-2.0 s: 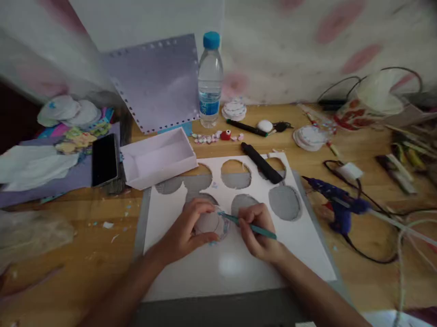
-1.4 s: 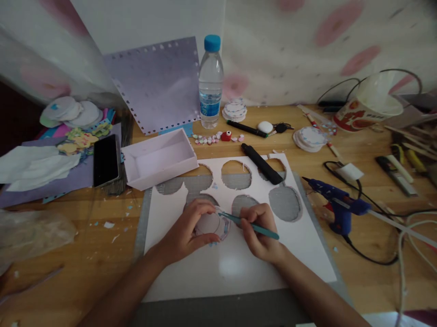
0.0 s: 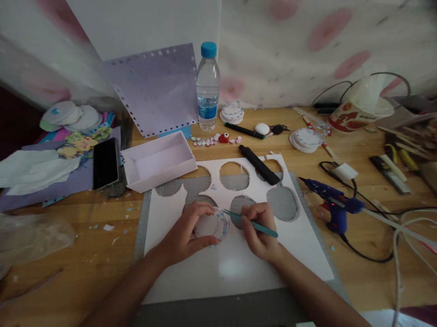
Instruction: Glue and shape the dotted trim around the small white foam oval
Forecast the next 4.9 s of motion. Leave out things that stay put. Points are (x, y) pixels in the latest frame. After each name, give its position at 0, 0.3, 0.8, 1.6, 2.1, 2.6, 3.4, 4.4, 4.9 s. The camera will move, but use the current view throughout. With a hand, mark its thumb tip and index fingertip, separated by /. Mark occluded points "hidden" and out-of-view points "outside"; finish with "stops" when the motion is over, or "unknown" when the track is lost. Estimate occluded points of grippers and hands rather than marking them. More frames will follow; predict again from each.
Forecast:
white foam oval with dotted trim: (211, 226) (210, 229) (209, 234) (213, 236) (213, 229) (213, 227) (216, 229) stops
teal tweezers: (252, 224) (254, 204) (239, 219) (235, 227) (237, 220) (237, 221) (256, 206) (239, 222) (232, 229)
left hand: (217, 240)/(215, 214) (222, 251)/(220, 212) (205, 226)/(201, 219) (208, 220)/(202, 233) (203, 223)/(206, 215) (203, 222)/(205, 225) (209, 214)/(210, 213) (217, 228)/(218, 213) (217, 223)/(216, 213)
right hand: (244, 218)/(248, 221) (248, 201)/(244, 197) (226, 221)/(229, 222) (226, 227)/(226, 230) (227, 220)/(228, 222) (228, 221)/(228, 223) (252, 200)/(244, 195) (228, 223)/(228, 216) (229, 225)/(220, 227)

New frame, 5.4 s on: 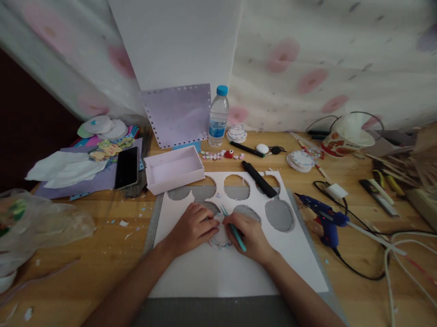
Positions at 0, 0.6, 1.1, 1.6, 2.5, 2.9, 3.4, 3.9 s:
teal tweezers: (234, 230) (249, 234) (245, 236) (246, 237) (246, 228) (247, 226) (258, 201) (234, 201)
left hand: (217, 228)/(218, 227) (218, 227)/(219, 227) (223, 244)/(223, 223) (222, 246)/(223, 221) (221, 241)/(224, 225) stops
right hand: (230, 228)/(224, 228) (245, 235)/(233, 236) (240, 238)/(232, 240) (239, 237)/(231, 239) (239, 224)/(233, 231) (238, 222)/(231, 227) (246, 195)/(249, 192) (229, 201)/(228, 197)

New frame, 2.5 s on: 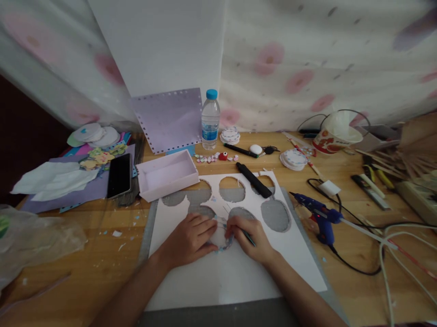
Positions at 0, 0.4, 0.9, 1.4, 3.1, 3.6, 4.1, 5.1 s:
teal tweezers: (242, 231) (243, 229) (253, 203) (229, 204) (244, 228) (257, 217) (259, 215) (237, 225)
tiny paper cutout: hidden hidden hidden hidden (219, 211) (236, 201) hidden hidden
left hand: (218, 246)/(220, 229) (217, 246)/(221, 229) (217, 246)/(221, 230) (216, 247)/(220, 231) (217, 212)/(218, 216) (215, 212)/(216, 216) (211, 221)/(215, 225) (210, 220)/(213, 224)
right hand: (235, 228)/(229, 236) (234, 225)/(227, 231) (241, 197)/(243, 194) (225, 205)/(223, 200) (233, 222)/(240, 220) (245, 207)/(254, 210) (247, 204)/(254, 205) (228, 220)/(232, 219)

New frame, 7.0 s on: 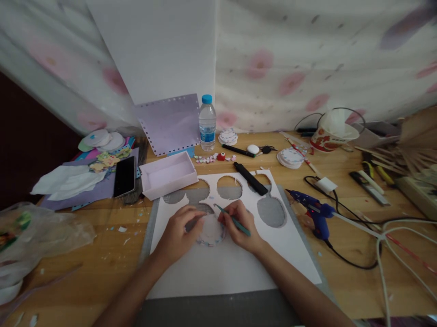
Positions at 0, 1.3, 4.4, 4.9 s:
white foam oval with dotted trim: (210, 229) (212, 241) stops
teal tweezers: (235, 222) (233, 224) (196, 229) (196, 230)
blue hot glue gun: (318, 210) (318, 210) (288, 193) (248, 202)
tiny paper cutout: hidden (210, 207) (202, 203) (205, 204)
left hand: (202, 218)/(207, 215) (209, 209)/(210, 212) (203, 207)/(202, 222) (207, 209)/(203, 225)
right hand: (225, 216)/(230, 216) (226, 219)/(230, 219) (270, 197)/(279, 201) (242, 207)/(246, 206)

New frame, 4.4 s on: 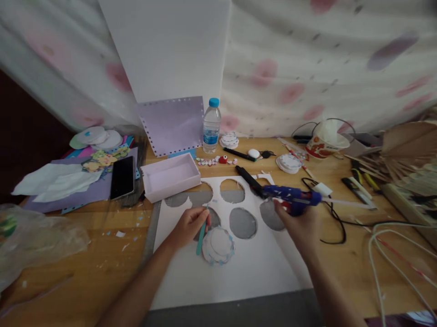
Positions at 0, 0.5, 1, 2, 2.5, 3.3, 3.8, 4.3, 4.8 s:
teal tweezers: (202, 233) (202, 234) (202, 236) (201, 235) (200, 234) (245, 266) (258, 214) (255, 221) (249, 226)
blue hot glue gun: (292, 197) (253, 206) (249, 209) (262, 204) (324, 212) stops
tiny paper cutout: (208, 206) (211, 207) (213, 209) (211, 208) hidden hidden (233, 205) (226, 219) (221, 223)
left hand: (210, 210)/(207, 225) (213, 212)/(209, 229) (212, 214)/(210, 230) (212, 213)/(209, 230) (209, 211)/(207, 227) (244, 222)/(235, 246) (220, 231)/(215, 236) (209, 217)/(206, 229) (211, 218)/(207, 230)
right hand: (275, 201)/(282, 205) (247, 210)/(250, 209) (244, 211)/(247, 207) (253, 204)/(260, 201) (313, 216)/(318, 219) (242, 247)/(236, 253) (250, 209)/(257, 213) (249, 216)/(257, 222) (242, 224)/(250, 226)

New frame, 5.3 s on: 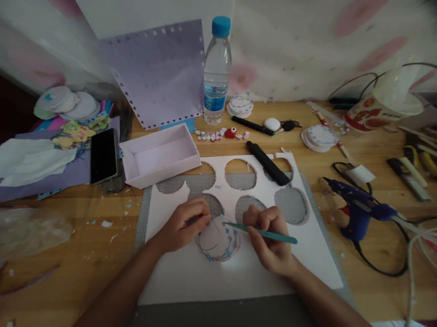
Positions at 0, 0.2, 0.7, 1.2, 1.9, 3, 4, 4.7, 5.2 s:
white foam oval with dotted trim: (218, 238) (218, 238) (218, 237) (216, 238) (217, 237) (217, 241) (221, 238) (220, 235) (216, 229)
teal tweezers: (262, 233) (262, 233) (261, 232) (264, 227) (265, 223) (253, 234) (249, 236) (274, 224) (268, 207)
left hand: (210, 216)/(205, 228) (210, 215)/(205, 228) (211, 216)/(205, 229) (211, 216)/(205, 229) (209, 216)/(206, 226) (214, 223)/(211, 231) (215, 227)/(219, 231) (210, 223)/(214, 229) (206, 221)/(211, 221)
right hand: (252, 227)/(262, 232) (252, 227)/(263, 232) (251, 227)/(262, 231) (255, 221)/(267, 225) (257, 218)/(265, 221) (240, 234)/(241, 234) (237, 234)/(232, 234) (260, 218)/(261, 222) (267, 200)/(264, 207)

